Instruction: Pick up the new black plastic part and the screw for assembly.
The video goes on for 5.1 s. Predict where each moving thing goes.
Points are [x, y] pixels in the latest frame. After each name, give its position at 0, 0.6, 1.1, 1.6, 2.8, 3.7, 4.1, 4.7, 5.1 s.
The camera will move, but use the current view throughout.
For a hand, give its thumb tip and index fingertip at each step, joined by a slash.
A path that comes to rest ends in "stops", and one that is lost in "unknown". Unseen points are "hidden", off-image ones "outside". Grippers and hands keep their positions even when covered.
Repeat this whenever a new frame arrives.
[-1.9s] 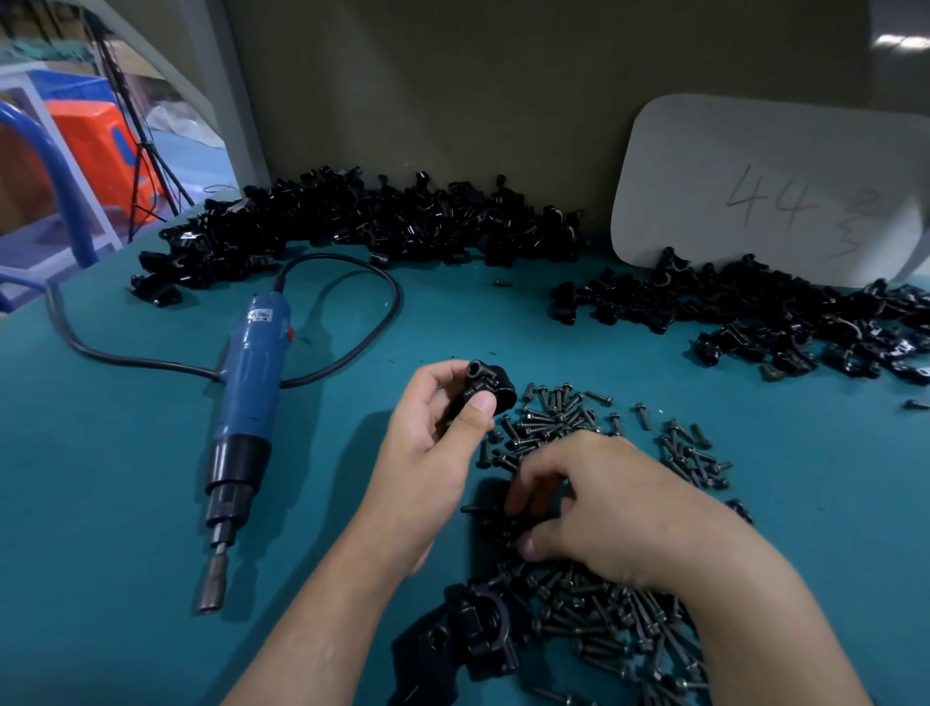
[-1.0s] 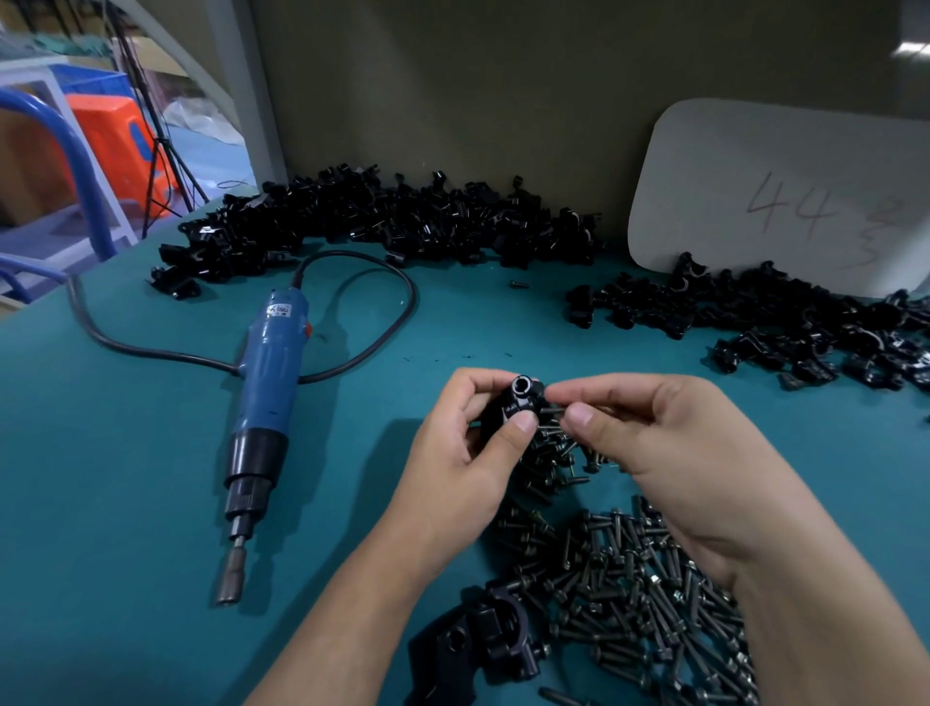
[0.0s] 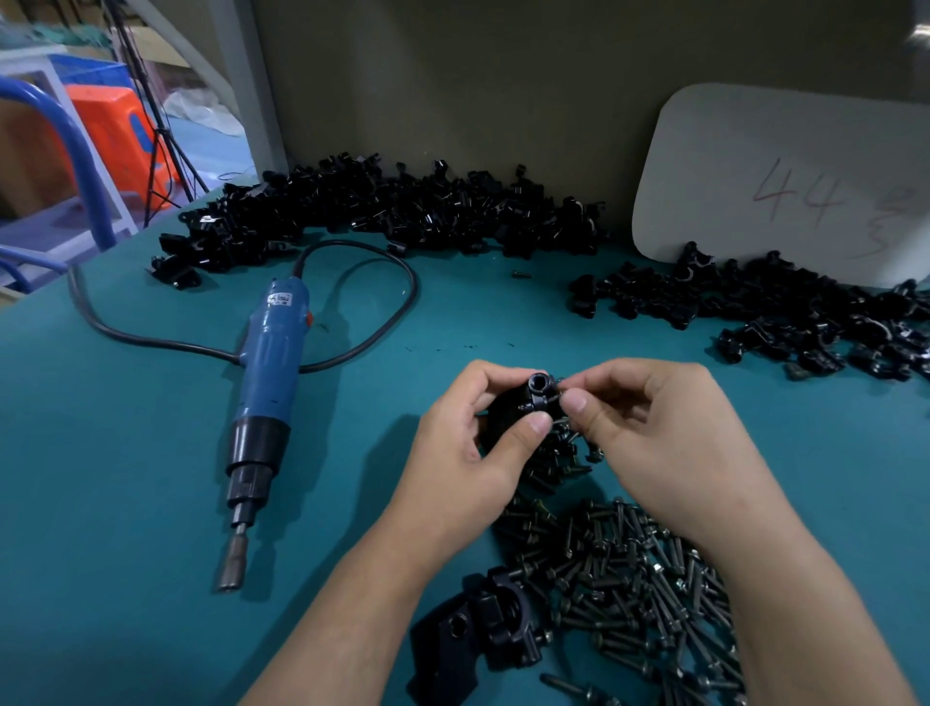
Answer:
black plastic clamp assembly: [520, 406] [525, 412] [522, 415] [520, 414] [489, 390] [521, 403] [524, 406] [530, 411] [529, 414]
dark metal screw: [561, 389] [562, 390] hidden hidden [480, 351] [509, 365] [513, 368] [521, 374] [522, 379]
dark metal screw: hidden hidden hidden hidden hidden [579, 384] [568, 385] [553, 387] [553, 387]
left hand: [539, 413]/[536, 385] [544, 424]/[543, 386] [544, 422]/[544, 388] [554, 423]/[548, 389] [477, 371]/[507, 364] [522, 389]/[534, 385] [529, 391]/[542, 391] [537, 403]/[548, 398] [542, 400]/[547, 398]
right hand: [560, 393]/[558, 398] [565, 383]/[572, 430] [564, 388]/[567, 414] [557, 383]/[571, 417] [556, 545]/[549, 496] [590, 387]/[578, 375] [572, 386]/[571, 371] [548, 392]/[574, 426] [547, 387]/[573, 426]

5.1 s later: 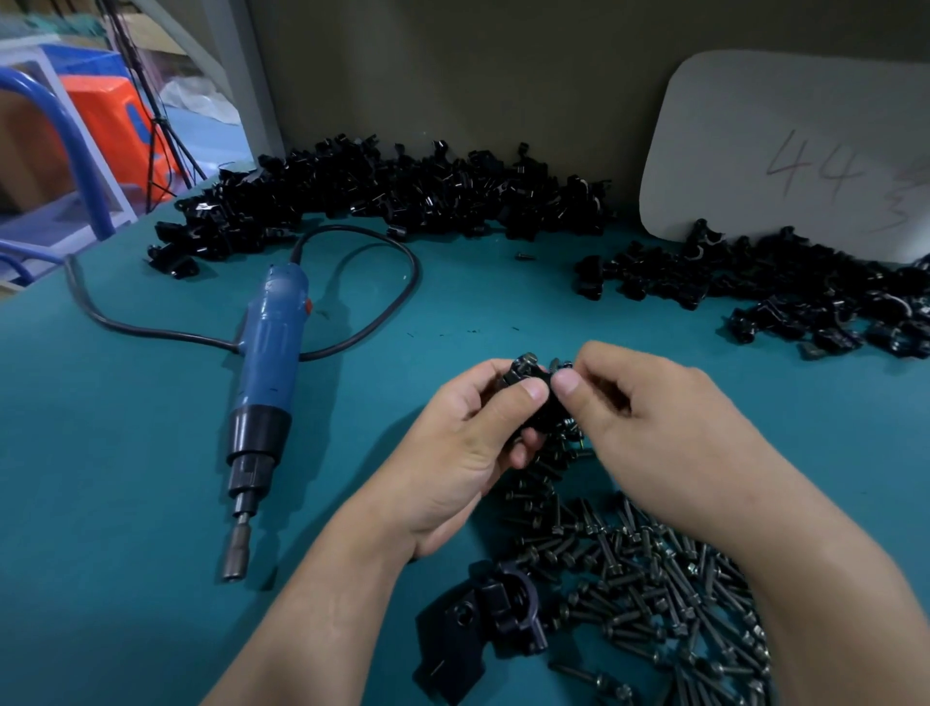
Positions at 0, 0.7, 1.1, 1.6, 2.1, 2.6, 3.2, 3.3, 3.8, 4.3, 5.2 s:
black plastic clamp assembly: [535, 399] [536, 399] [536, 400] [530, 406] [518, 393] [521, 395] [525, 400] [529, 401] [531, 409] [534, 412] [307, 286]
dark metal screw: [527, 362] [529, 369] [533, 369] [543, 376] [528, 364] [507, 356] [514, 360] [515, 361] [520, 368] [525, 373] hidden
dark metal screw: [559, 370] [562, 369] [560, 374] [559, 383] [558, 391] [560, 378] [553, 388] [554, 389] [556, 388] hidden hidden
left hand: [548, 384]/[554, 382] [551, 393]/[553, 387] [559, 396]/[550, 391] [572, 416]/[551, 398] [549, 394]/[537, 387] [522, 374]/[528, 386] [524, 379]/[538, 386] [529, 383]/[540, 385] [533, 386]/[540, 395] [540, 393]/[547, 397] [289, 241]/[303, 258]
right hand: [553, 370]/[581, 410] [554, 362]/[559, 422] [553, 377]/[569, 397] [574, 371]/[587, 441] [567, 397]/[556, 391] [574, 368]/[556, 367] [554, 384]/[539, 375] [557, 383]/[538, 374] [553, 385]/[567, 401] [558, 386]/[571, 414] [445, 330]/[459, 391]

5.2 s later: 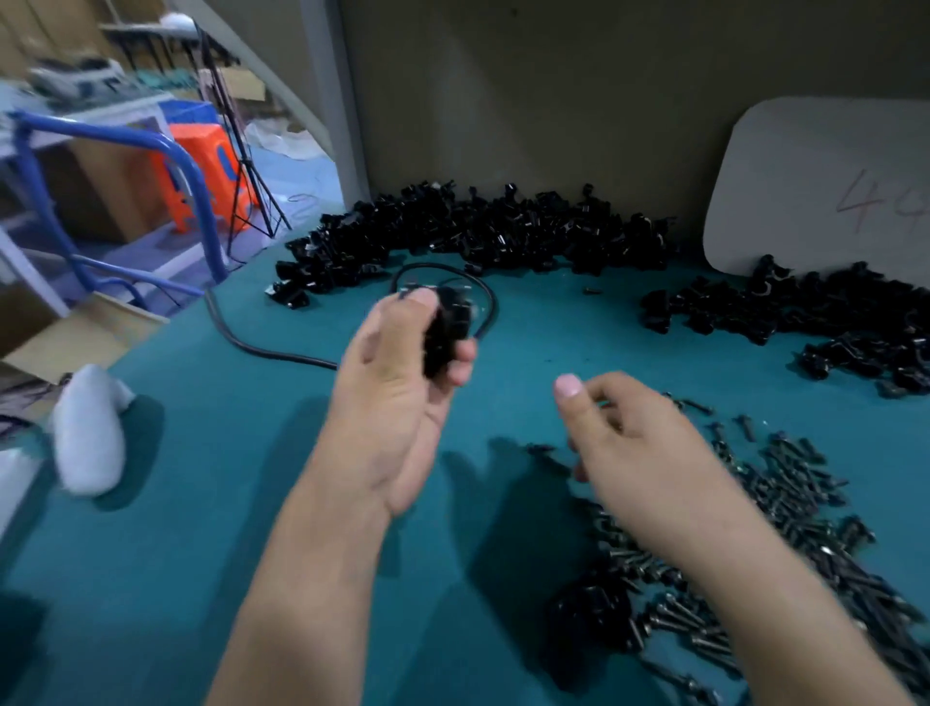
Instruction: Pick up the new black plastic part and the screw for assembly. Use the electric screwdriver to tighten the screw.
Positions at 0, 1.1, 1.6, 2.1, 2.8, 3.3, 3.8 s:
black plastic clamp assembly: [443, 328] [497, 408] [516, 434] hidden hidden hidden [516, 442]
blue electric screwdriver: hidden [748, 348] [682, 369] hidden hidden hidden [679, 373]
left hand: [433, 293]/[440, 305] [543, 418]/[517, 394] [556, 454]/[545, 424] unknown
right hand: [557, 366]/[558, 417] [744, 317]/[724, 286] [738, 295]/[692, 307] unknown

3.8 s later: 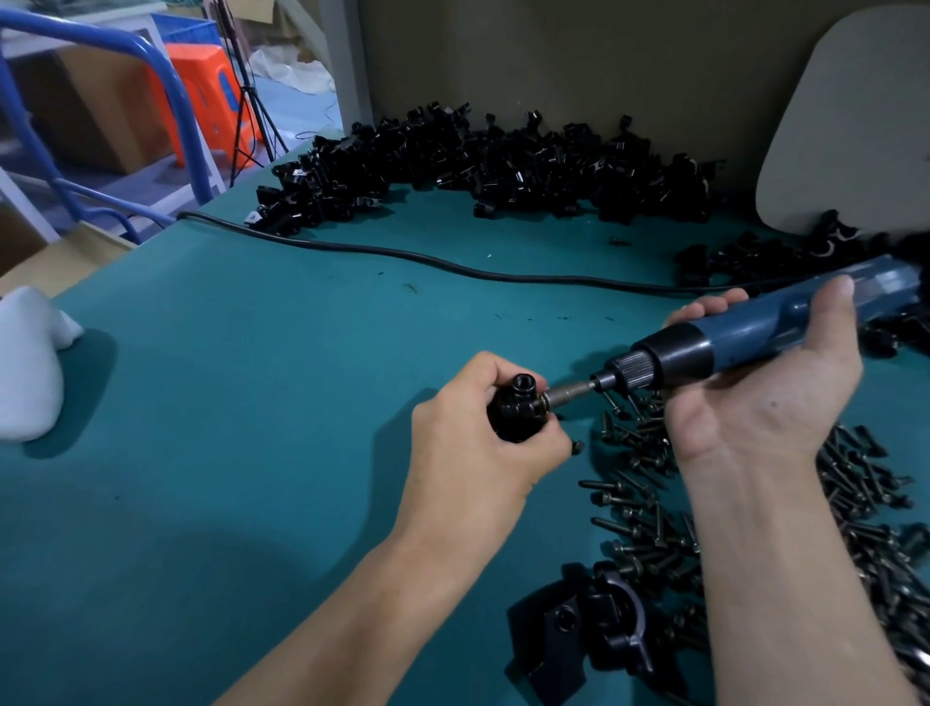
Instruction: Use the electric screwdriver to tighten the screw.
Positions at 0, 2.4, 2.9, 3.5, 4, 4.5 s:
black plastic clamp assembly: [517, 409] hidden hidden hidden [476, 405] [476, 406]
blue electric screwdriver: [727, 338] hidden hidden hidden [698, 325] [692, 325]

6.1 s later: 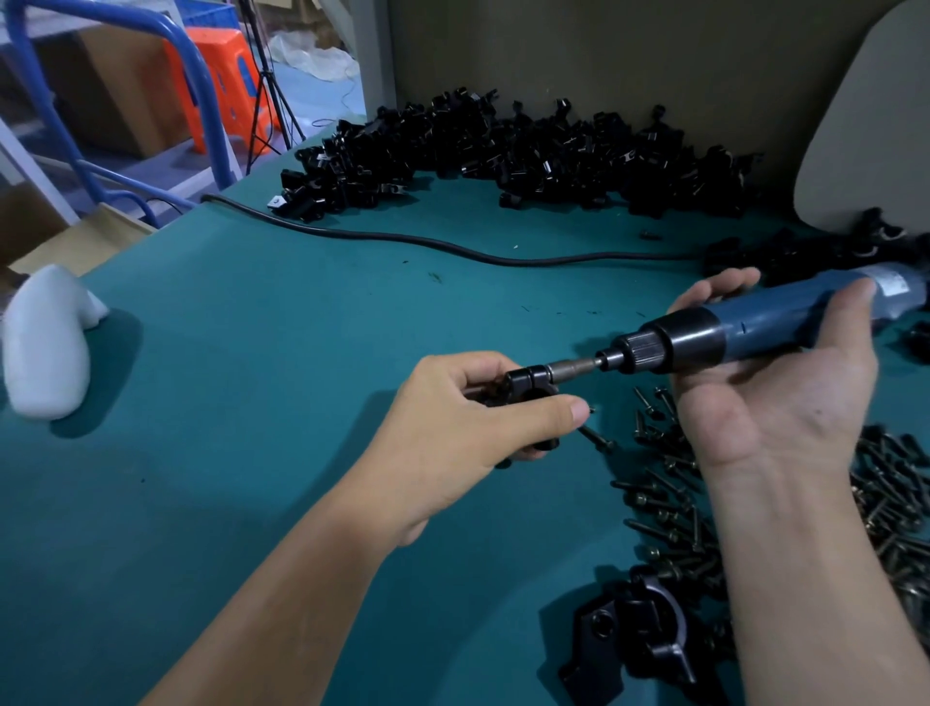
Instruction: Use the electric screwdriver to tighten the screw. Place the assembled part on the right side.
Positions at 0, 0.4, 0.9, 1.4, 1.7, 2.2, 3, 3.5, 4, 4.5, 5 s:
black plastic clamp assembly: hidden hidden [362, 319] [243, 303] [247, 305] [237, 304] outside hidden hidden hidden hidden
blue electric screwdriver: hidden hidden [663, 330] [484, 337] [440, 374] [432, 379] [366, 340] stops

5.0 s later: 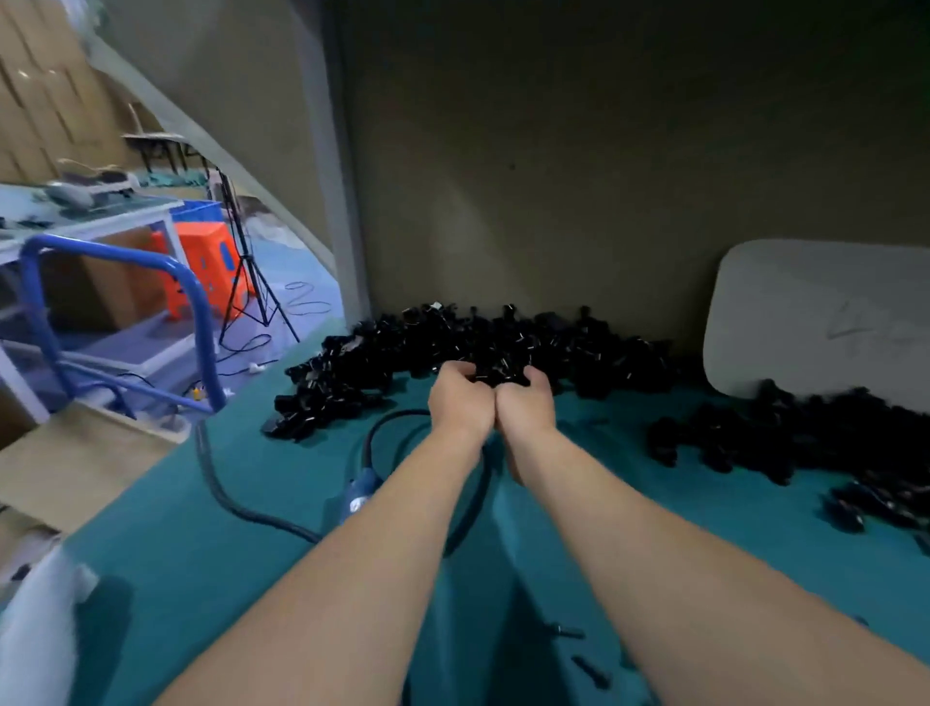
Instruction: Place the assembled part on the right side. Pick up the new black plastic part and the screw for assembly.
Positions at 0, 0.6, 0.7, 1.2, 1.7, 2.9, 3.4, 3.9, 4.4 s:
black plastic bracket: hidden hidden hidden [477, 384] [536, 498] [640, 552] [694, 560] [679, 642] [655, 634]
black plastic bracket: hidden hidden hidden [516, 385] [498, 404] stops
small black clamp cap: hidden hidden hidden hidden hidden hidden [842, 446] [719, 618] [693, 606]
left hand: [479, 391]/[477, 370] [474, 379]/[471, 368] [476, 379]/[475, 370] [478, 398]/[476, 380] [537, 490]/[532, 480] [638, 538]/[612, 527] [724, 527]/[696, 515] [735, 669]/[699, 594] [715, 650]/[677, 580]
right hand: [501, 394]/[523, 362] [509, 373]/[515, 352] [512, 372]/[515, 354] [537, 385]/[539, 374] [526, 426]/[522, 410] [862, 450]/[846, 435] [864, 436]/[838, 427] [743, 636]/[700, 577] [706, 626]/[667, 565]

